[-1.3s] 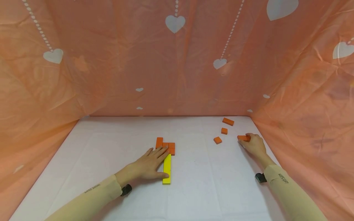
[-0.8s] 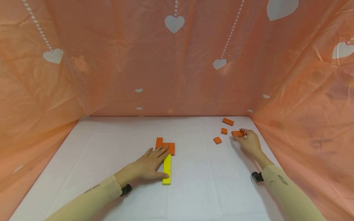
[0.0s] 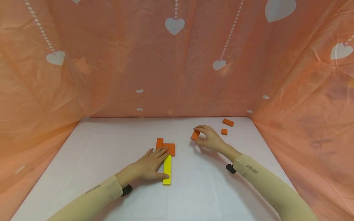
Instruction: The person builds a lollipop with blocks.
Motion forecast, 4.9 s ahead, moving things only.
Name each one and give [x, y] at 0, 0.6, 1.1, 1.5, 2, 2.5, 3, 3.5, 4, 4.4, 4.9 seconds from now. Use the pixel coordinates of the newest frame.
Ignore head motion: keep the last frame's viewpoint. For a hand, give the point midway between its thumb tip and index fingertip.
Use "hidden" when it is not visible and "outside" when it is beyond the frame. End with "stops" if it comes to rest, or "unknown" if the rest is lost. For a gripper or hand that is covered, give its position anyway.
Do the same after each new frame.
orange rectangular block: [195, 135] [181, 144] stops
small orange square block: [218, 141] [218, 141] [218, 141] [218, 141] [218, 141] [218, 141] [218, 141] [218, 141] [217, 141] [217, 141] [207, 136]
right hand: [193, 135] [179, 144] [176, 145] [177, 144] [176, 145] [176, 143] [190, 135] [214, 136] [217, 141] [216, 142] [207, 137]

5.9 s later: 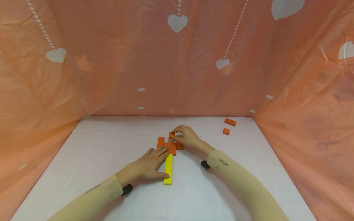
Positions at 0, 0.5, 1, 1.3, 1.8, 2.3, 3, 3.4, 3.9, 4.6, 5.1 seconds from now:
small orange square block: [226, 131] [226, 131] [226, 131] [226, 131] [226, 131] [226, 131] [226, 131] [226, 131] [226, 131] [224, 131] [209, 127]
right hand: [170, 136] [165, 138] [165, 139] [166, 139] [165, 140] [165, 139] [195, 125] [220, 126] [225, 130] [223, 130] [208, 128]

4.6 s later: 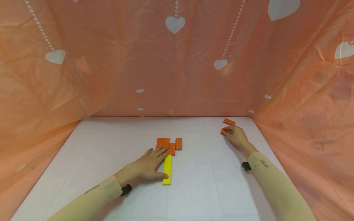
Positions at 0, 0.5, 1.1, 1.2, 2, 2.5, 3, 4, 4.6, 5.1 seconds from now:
small orange square block: [223, 131] [208, 128] [190, 133] [186, 134] [173, 138] [172, 140] stops
right hand: [222, 131] [207, 128] [187, 133] [184, 134] [170, 138] [169, 139] [169, 141] [172, 139] [176, 141] [178, 137]

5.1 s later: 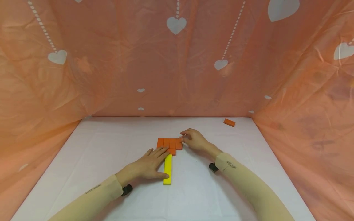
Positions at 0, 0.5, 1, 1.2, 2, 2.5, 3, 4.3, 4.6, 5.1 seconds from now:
orange rectangular block: [229, 122] [229, 122] [230, 121] [230, 121] [229, 123] [219, 121] [201, 121] [171, 134] stops
right hand: [179, 137] [204, 124] [225, 121] [227, 122] [229, 123] [220, 121] [202, 121] [171, 133] stops

